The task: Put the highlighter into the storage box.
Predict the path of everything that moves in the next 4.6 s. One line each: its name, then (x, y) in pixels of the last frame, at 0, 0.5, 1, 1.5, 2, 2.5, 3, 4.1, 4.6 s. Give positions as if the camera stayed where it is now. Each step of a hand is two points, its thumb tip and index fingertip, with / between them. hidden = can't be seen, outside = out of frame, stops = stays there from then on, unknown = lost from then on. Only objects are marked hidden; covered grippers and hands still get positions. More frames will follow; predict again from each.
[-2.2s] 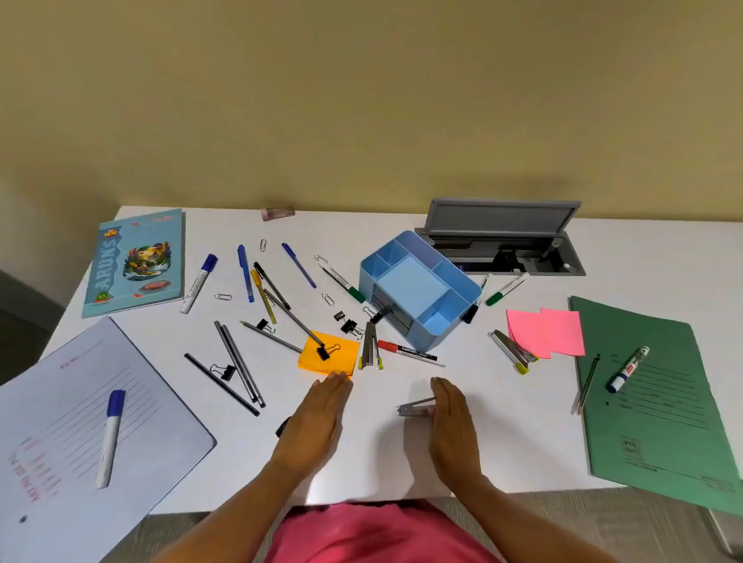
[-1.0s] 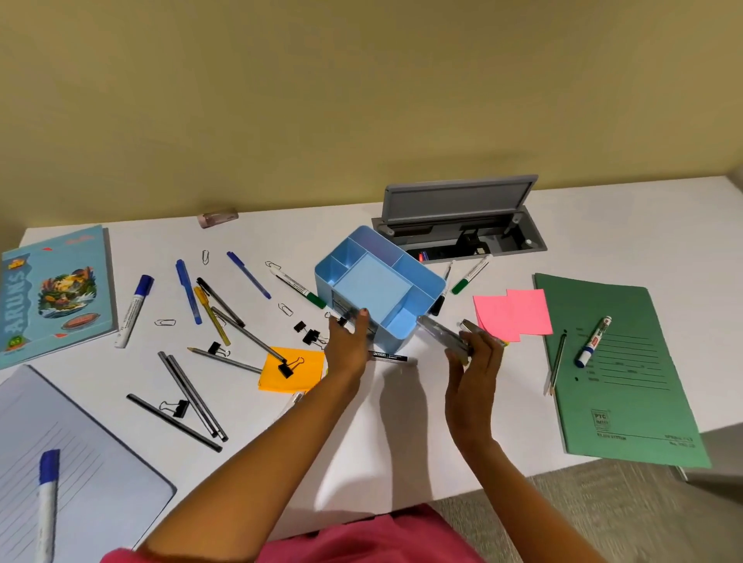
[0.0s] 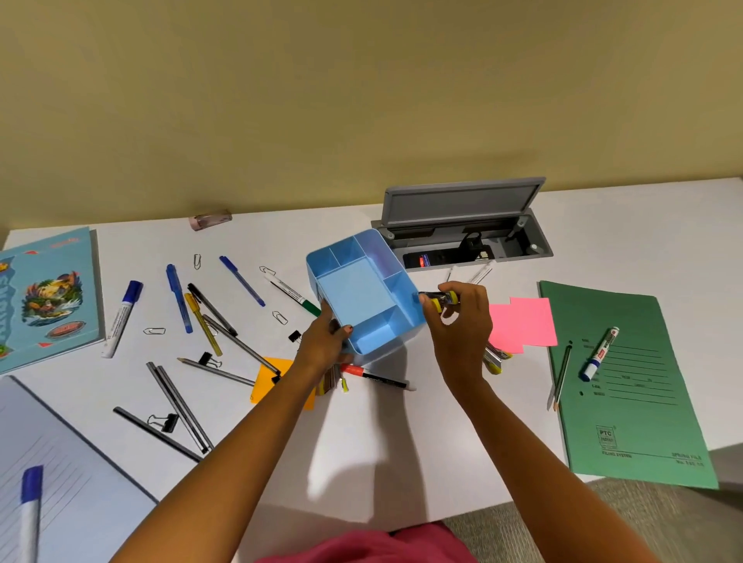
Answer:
yellow and silver stapler: (441, 300) (421, 313) (421, 313) (422, 311) (414, 319) (413, 320) (412, 317) (418, 314) (418, 314)
yellow and silver stapler: (493, 358) (493, 358) (493, 358) (493, 358) hidden hidden hidden (477, 344) (482, 346)
right hand: (426, 298)/(445, 291) (402, 310)/(422, 301) (403, 309)/(415, 315) (401, 309)/(412, 312) (414, 326)/(411, 314) (412, 320)/(415, 317) (415, 309)/(414, 311) (476, 352)/(493, 338) (484, 367)/(495, 349)

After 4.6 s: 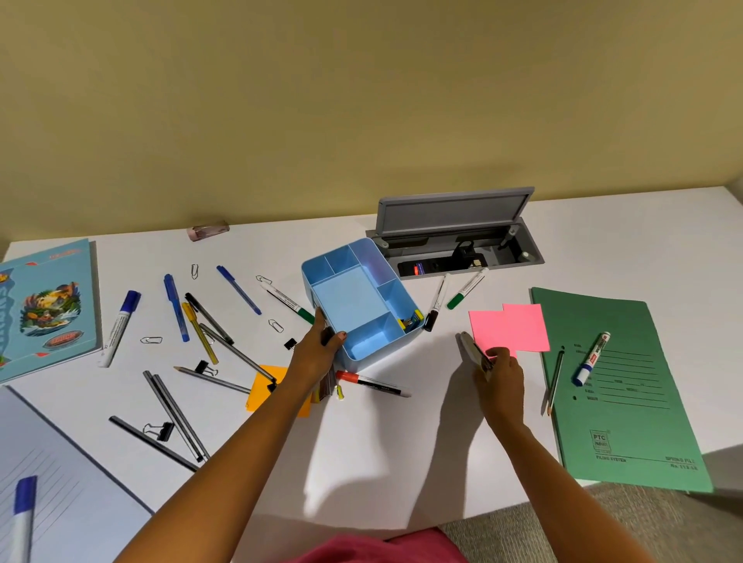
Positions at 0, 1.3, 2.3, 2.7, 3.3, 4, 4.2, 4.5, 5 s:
yellow and silver stapler: (475, 352) (400, 314) (400, 318) (400, 318) (400, 318) stops
left hand: (343, 329)/(322, 301) (345, 328)/(320, 302) (345, 328)/(320, 302) (345, 328)/(322, 301) (347, 329)/(324, 301) (343, 335)/(326, 316) stops
right hand: (478, 373)/(488, 355) (388, 309)/(402, 306) (398, 316)/(399, 306) (395, 316)/(400, 309) (391, 320)/(397, 310) (349, 385)/(343, 375) (317, 395)/(342, 380) (303, 420)/(334, 395) (347, 392)/(352, 378)

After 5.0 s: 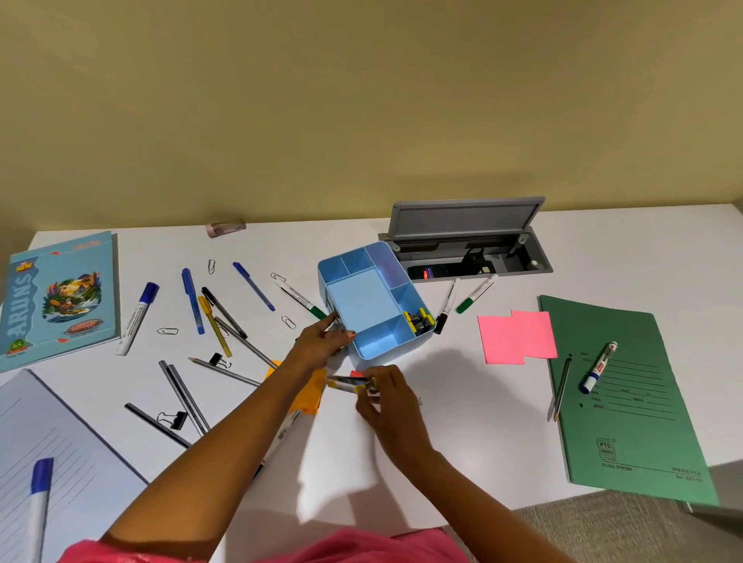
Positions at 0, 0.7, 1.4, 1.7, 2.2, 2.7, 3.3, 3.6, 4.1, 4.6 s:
yellow and silver stapler: (351, 384) (419, 293) (413, 305) (411, 304) (408, 304) (411, 303) (408, 308) stops
red-capped marker: (362, 376) (362, 376) (362, 376) (362, 376) (362, 376) (362, 376) (382, 381) (382, 385) (416, 313) (367, 230)
right hand: (359, 388)/(364, 374) (408, 292)/(420, 282) (401, 301)/(414, 300) (403, 304)/(411, 297) (401, 310)/(405, 299) (401, 306)/(408, 290) (393, 402)/(389, 378) (390, 412)/(389, 386) (405, 323)/(410, 317) (364, 236)/(368, 237)

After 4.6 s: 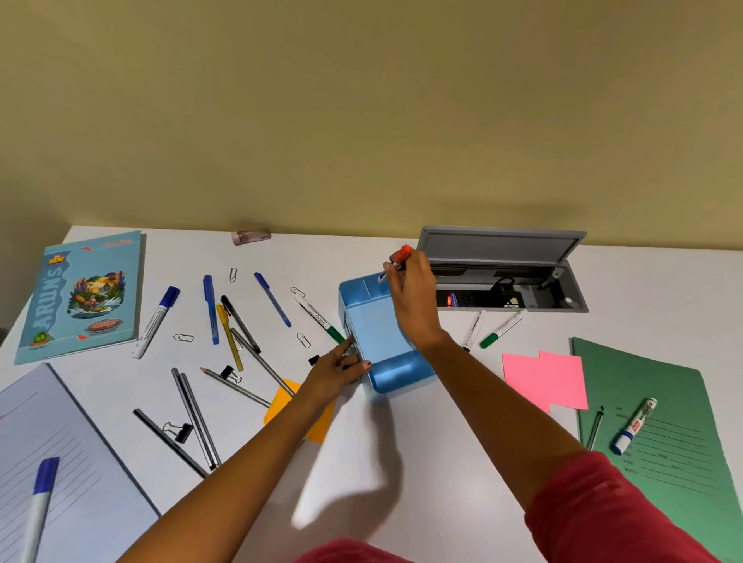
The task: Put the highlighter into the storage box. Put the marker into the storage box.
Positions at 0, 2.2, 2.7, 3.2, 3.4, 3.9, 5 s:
blue desk organizer box: (389, 332) hidden (396, 364) (393, 375) (393, 378) (394, 383) (395, 376)
red-capped marker: (395, 262) (374, 315) stops
green-capped marker: (324, 323) hidden (347, 302) (398, 310) (394, 315) (390, 313) (388, 314)

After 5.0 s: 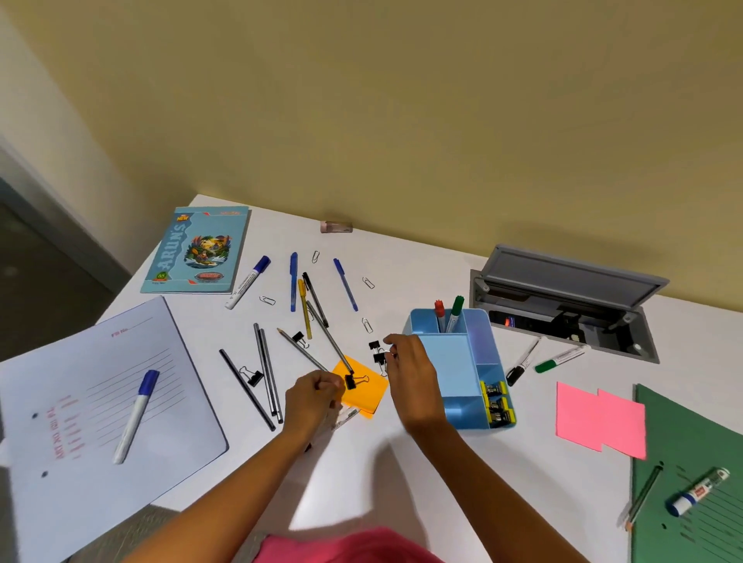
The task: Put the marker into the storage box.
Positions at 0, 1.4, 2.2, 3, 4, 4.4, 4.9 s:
blue-capped white marker: (248, 282) (251, 276) (346, 287) (477, 298) (457, 319) (450, 326) (466, 326)
left hand: (332, 386)/(342, 387) (232, 306)/(231, 298) (322, 325)/(322, 315) (423, 371)/(423, 344) stops
right hand: (394, 353)/(387, 341) (367, 366)/(367, 355) (388, 329)/(393, 315) (489, 289)/(496, 286) (444, 306)/(442, 305) (461, 310)/(460, 306) (518, 310)/(523, 306)

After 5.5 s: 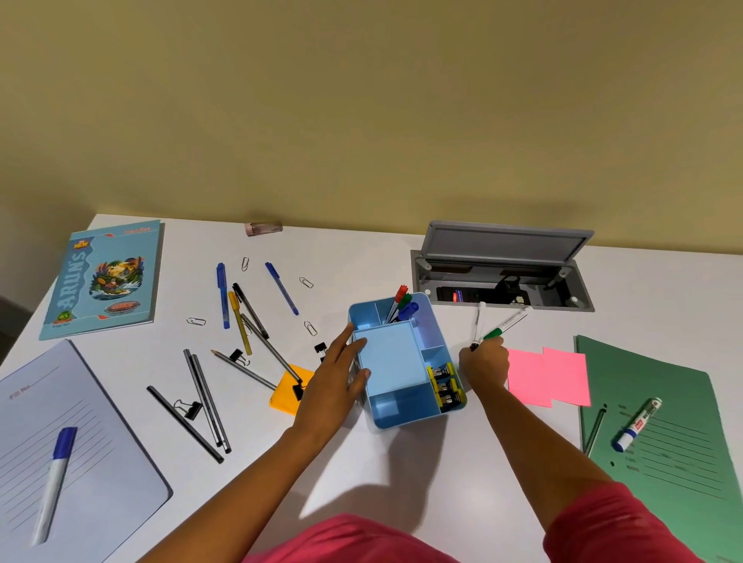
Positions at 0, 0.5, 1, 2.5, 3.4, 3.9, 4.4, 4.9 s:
black-capped marker: (477, 327) (483, 288) (400, 305) (390, 319) stops
blue-capped marker with printed label: (637, 424) (637, 424) (637, 424) (637, 424) (608, 396) (467, 303) (409, 302) (385, 301)
right hand: (466, 349)/(484, 348) (498, 297)/(503, 297) (406, 297)/(409, 292) (587, 416)/(605, 396) (608, 420)/(608, 417) (504, 308)/(499, 301) (412, 304)/(411, 282) (398, 323)/(396, 303)

